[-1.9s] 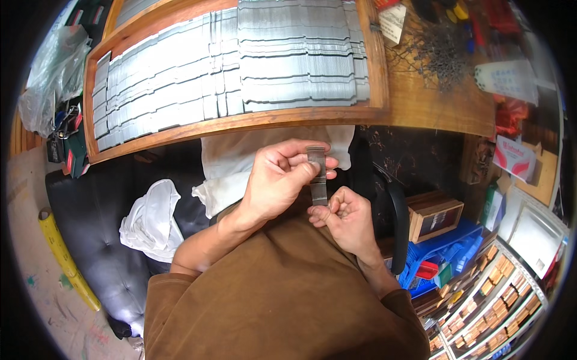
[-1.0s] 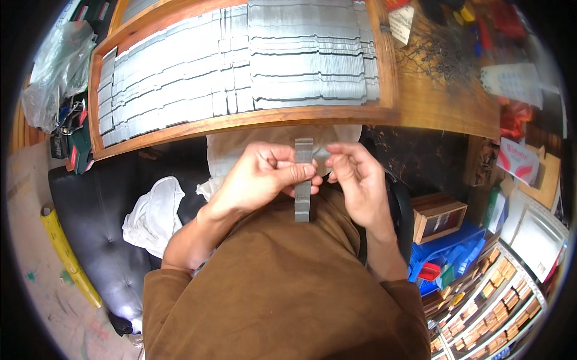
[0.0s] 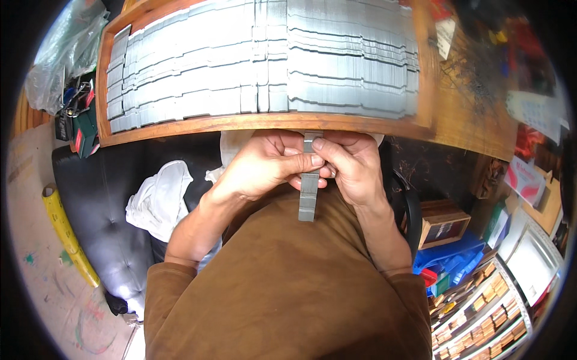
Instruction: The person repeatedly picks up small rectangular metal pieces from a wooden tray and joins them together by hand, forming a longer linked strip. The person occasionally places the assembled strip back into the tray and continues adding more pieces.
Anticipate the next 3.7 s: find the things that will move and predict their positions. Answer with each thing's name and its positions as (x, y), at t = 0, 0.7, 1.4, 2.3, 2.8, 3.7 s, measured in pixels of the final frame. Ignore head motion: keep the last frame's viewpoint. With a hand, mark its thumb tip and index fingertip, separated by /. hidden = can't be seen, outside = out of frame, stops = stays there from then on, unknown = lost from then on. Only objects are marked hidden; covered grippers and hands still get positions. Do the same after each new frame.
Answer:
stack of thin gray metal strips: (309, 177) (307, 195) (302, 205) (297, 178) (298, 195) (299, 201)
left hand: (321, 156)/(325, 159) (317, 181)/(324, 181) (310, 188)/(319, 187) (307, 155)/(310, 157) (308, 181)/(313, 184) (309, 185)/(317, 184)
right hand: (319, 141)/(309, 138) (312, 162)/(302, 164) (304, 173)/(294, 165) (303, 142)/(296, 136) (302, 167)/(298, 165) (306, 172)/(305, 155)

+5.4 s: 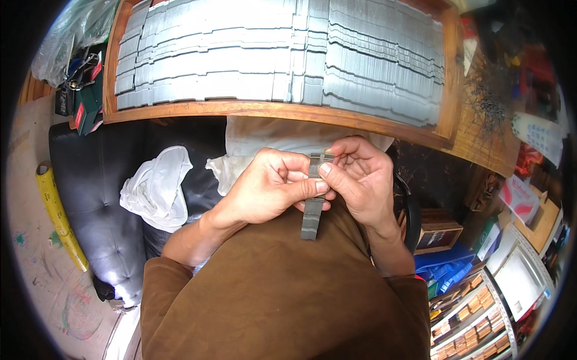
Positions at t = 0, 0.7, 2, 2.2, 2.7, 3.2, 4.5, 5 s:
stack of thin gray metal strips: (315, 196) (315, 197) (306, 183) (308, 182) (323, 193) (323, 179) (315, 196) (316, 197)
left hand: (326, 181)/(330, 185) (325, 185)/(331, 184) (317, 171)/(321, 168) (316, 169)/(321, 165) (336, 178)/(342, 177) (335, 161)/(338, 163) (327, 183)/(330, 183) (328, 184)/(331, 184)
right hand: (324, 168)/(329, 151) (323, 164)/(322, 166) (379, 170)/(376, 171) (514, 150)/(506, 151) (341, 162)/(336, 166) (333, 146)/(327, 146) (324, 165)/(322, 153) (325, 164)/(326, 154)

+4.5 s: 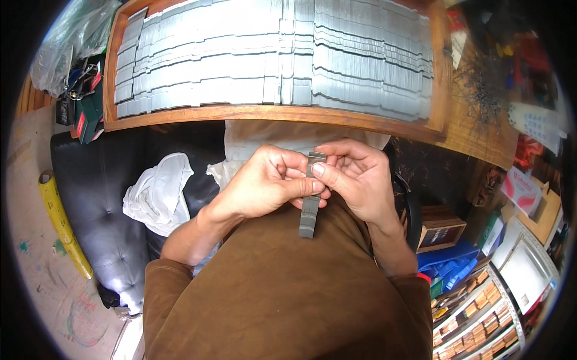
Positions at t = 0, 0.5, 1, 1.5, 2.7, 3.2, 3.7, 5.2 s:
stack of thin gray metal strips: (311, 195) (312, 197) (313, 195) (313, 197) (326, 195) (319, 183) (325, 169) (319, 204)
left hand: (323, 183)/(326, 183) (324, 183)/(327, 183) (322, 181)/(329, 180) (323, 184)/(328, 185) (334, 183)/(341, 181) (329, 164)/(330, 168) (338, 155)/(337, 156) (329, 188)/(335, 187)
right hand: (319, 165)/(317, 153) (320, 164)/(321, 154) (323, 162)/(325, 152) (322, 164)/(320, 165) (347, 162)/(341, 165) (329, 222)/(337, 213) (308, 221)/(308, 211) (323, 171)/(323, 176)

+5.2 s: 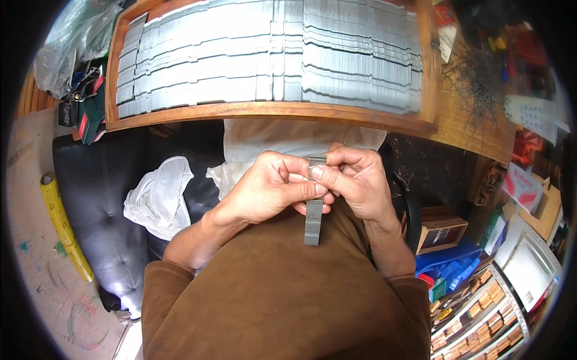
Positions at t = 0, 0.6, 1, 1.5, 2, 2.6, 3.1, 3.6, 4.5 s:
stack of thin gray metal strips: (315, 201) (316, 197) (315, 198) (313, 197) (308, 171) (307, 187) (306, 191) stops
left hand: (324, 185)/(330, 184) (324, 183)/(331, 181) (322, 186)/(331, 182) (324, 182)/(331, 180) (318, 152)/(323, 152) (317, 170)/(321, 173) (316, 174)/(322, 173) (316, 175)/(322, 176) (317, 176)/(321, 178)
right hand: (318, 168)/(318, 173) (318, 167)/(314, 168) (317, 167)/(316, 169) (316, 165)/(318, 171) (313, 135)/(306, 135) (316, 157)/(315, 142) (315, 162)/(317, 145) stops

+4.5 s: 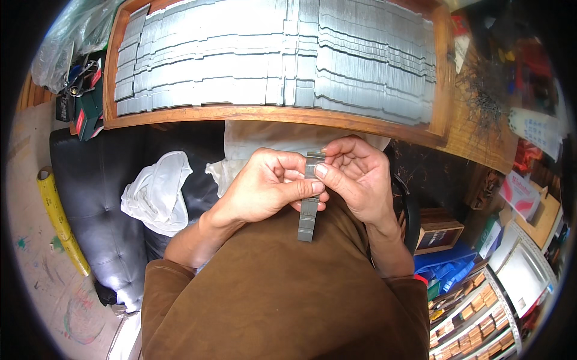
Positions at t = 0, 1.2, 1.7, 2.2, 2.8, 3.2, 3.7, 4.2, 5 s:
stack of thin gray metal strips: (310, 197) (311, 197) (312, 197) (313, 196) (307, 184) (321, 196) (317, 184) (318, 172) (319, 197)
left hand: (323, 181)/(326, 183) (321, 183)/(328, 183) (322, 182)/(327, 183) (323, 182)/(327, 186) (317, 172)/(319, 171) (332, 182)/(336, 182) (325, 167)/(328, 165) (331, 157)/(329, 158) (328, 185)/(333, 182)
right hand: (321, 167)/(325, 152) (325, 165)/(325, 165) (327, 162)/(326, 165) (327, 162)/(326, 165) (499, 156)/(492, 154) (356, 164)/(352, 168) (328, 211)/(343, 203) (304, 226)/(307, 216) (327, 169)/(323, 162)

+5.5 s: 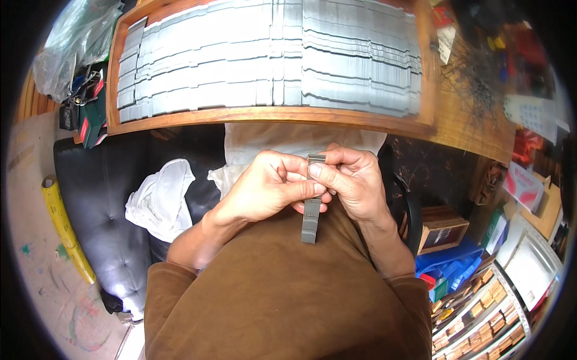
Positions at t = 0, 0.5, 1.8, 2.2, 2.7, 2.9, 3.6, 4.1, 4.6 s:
right hand: (316, 165)/(314, 169) (316, 166)/(316, 171) (315, 166)/(320, 155) (316, 166)/(321, 156) (321, 164)/(324, 155) (324, 164)/(325, 155) (321, 165)/(319, 169) stops

